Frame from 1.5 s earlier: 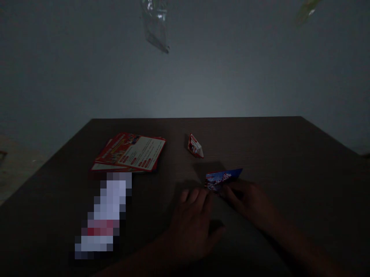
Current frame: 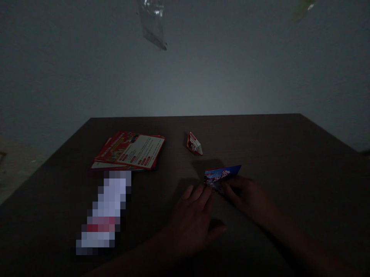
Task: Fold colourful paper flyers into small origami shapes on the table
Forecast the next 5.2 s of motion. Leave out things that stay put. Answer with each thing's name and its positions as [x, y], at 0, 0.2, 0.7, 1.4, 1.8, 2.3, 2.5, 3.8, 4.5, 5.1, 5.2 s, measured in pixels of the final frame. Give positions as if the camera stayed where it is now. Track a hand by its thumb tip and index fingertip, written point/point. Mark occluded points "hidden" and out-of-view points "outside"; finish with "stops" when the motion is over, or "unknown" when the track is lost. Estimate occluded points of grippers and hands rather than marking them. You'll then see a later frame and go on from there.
left hand: [229, 228]/[218, 194] [228, 230]/[218, 195] [229, 229]/[219, 197] [229, 228]/[220, 199] [228, 228]/[222, 197] [231, 228]/[222, 198] [231, 229]/[223, 200] [236, 225]/[223, 204] [236, 225]/[224, 209] stops

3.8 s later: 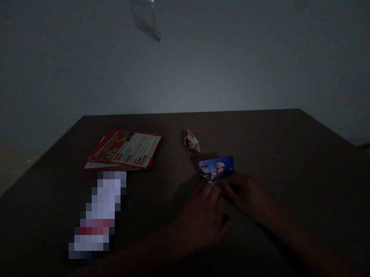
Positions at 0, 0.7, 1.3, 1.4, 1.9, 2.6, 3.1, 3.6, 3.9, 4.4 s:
blue and red paper flyer: [217, 176] [217, 176] [217, 176] [218, 176] [216, 176] [216, 176] [216, 176] [219, 178] [222, 180] [226, 182]
left hand: [235, 223]/[222, 203] [235, 223]/[223, 207] [234, 222]/[223, 208] [234, 223]/[223, 206] [233, 222]/[225, 208] [232, 221]/[231, 207] [230, 222]/[239, 206] [232, 223]/[241, 205] [228, 211]/[230, 199] [199, 182]/[203, 173]
right hand: [222, 183]/[220, 190] [222, 183]/[221, 191] [222, 183]/[220, 190] [222, 183]/[221, 191] [222, 183]/[221, 192] [222, 183]/[221, 191] [225, 178]/[225, 192] [234, 171]/[234, 156] [233, 173]/[232, 159] [240, 184]/[238, 178]

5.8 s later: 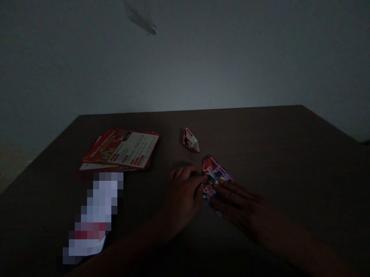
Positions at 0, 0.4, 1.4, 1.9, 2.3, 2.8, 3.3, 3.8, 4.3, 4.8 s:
left hand: [201, 185]/[208, 178] [203, 187]/[210, 180] [203, 193]/[210, 182] [204, 191]/[212, 189] [205, 192]/[212, 186] [204, 194]/[211, 187] stops
right hand: [230, 213]/[210, 203] [228, 210]/[217, 205] [230, 201]/[224, 202] [230, 203]/[227, 206] [231, 199]/[226, 201] [229, 196]/[228, 201] [228, 193]/[227, 199] [226, 188]/[226, 195] stops

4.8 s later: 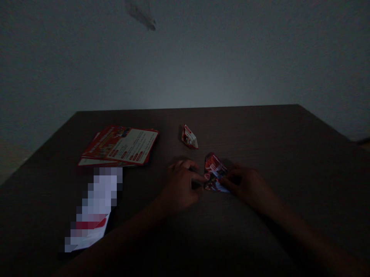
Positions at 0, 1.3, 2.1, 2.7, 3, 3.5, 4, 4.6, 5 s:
left hand: [200, 188]/[209, 182] [205, 187]/[208, 182] [205, 187]/[208, 182] [206, 188]/[208, 182] [206, 187]/[210, 181] [205, 191]/[211, 189] [206, 194]/[212, 189] [207, 195]/[213, 189] [208, 197]/[217, 182]

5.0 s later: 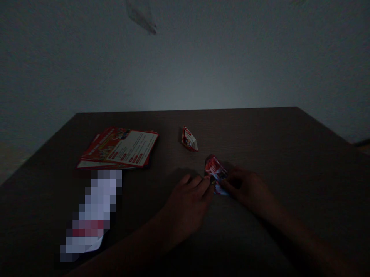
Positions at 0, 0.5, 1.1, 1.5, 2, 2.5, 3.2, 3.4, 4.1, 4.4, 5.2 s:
left hand: [208, 201]/[217, 185] [220, 212]/[219, 191] [217, 211]/[213, 199] [222, 216]/[215, 196] [219, 216]/[213, 201] [220, 219]/[216, 202] [222, 219]/[222, 196] [223, 219]/[223, 196] [224, 217]/[226, 195] [223, 219]/[226, 196] [233, 224]/[227, 216]

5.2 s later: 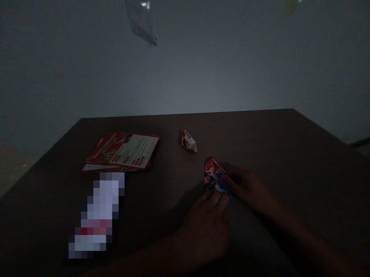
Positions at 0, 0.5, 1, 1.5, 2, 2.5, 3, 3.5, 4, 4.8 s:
blue and red paper flyer: [216, 178] [219, 180] [220, 179] [219, 177] [212, 182] [214, 190] stops
left hand: [233, 224]/[227, 215] [239, 224]/[238, 200] [240, 227]/[240, 196] [227, 212]/[222, 189] [222, 210]/[216, 182] [224, 209]/[218, 187] [216, 197]/[216, 187] [217, 198]/[218, 188] [217, 204]/[219, 189] [219, 204]/[218, 189]
right hand: [224, 175]/[225, 183] [228, 166]/[228, 178] [229, 173]/[227, 180] [222, 200]/[213, 192] [220, 199]/[209, 189] [216, 183]/[208, 171] [217, 184]/[209, 173] [225, 189]/[215, 179] [247, 204]/[236, 198] [233, 204]/[222, 190]

